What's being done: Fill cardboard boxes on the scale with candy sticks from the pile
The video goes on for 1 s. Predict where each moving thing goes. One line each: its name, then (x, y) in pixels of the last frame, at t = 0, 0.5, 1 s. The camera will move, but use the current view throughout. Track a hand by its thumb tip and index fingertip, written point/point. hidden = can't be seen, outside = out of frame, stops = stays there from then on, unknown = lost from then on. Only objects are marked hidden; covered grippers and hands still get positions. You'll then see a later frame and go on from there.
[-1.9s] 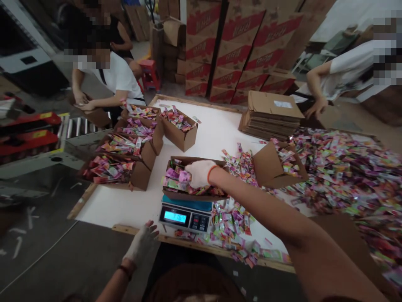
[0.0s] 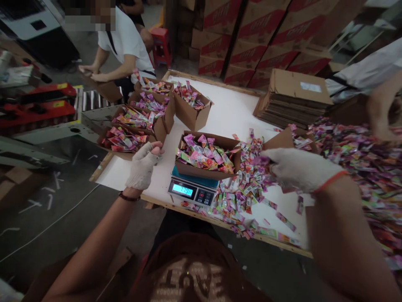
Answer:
left hand: (161, 147)/(160, 145) (170, 150)/(167, 149) (159, 161)/(157, 161)

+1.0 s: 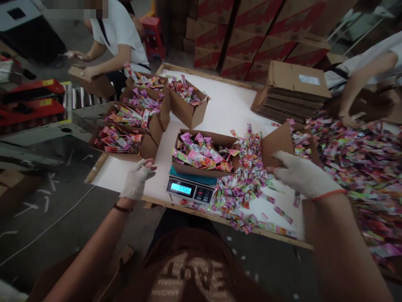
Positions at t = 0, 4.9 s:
open cardboard box of candy sticks: (293, 146) (212, 149)
right hand: (269, 164)/(268, 163) (211, 148)/(204, 149)

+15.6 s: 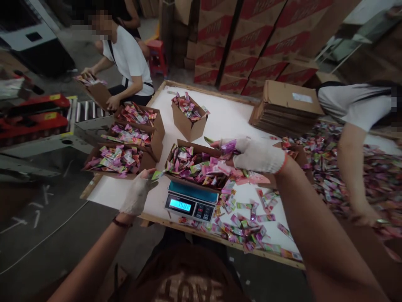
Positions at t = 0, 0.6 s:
left hand: (148, 168)/(153, 170) (111, 166)/(122, 169)
right hand: (231, 161)/(218, 153) (261, 206)/(252, 197)

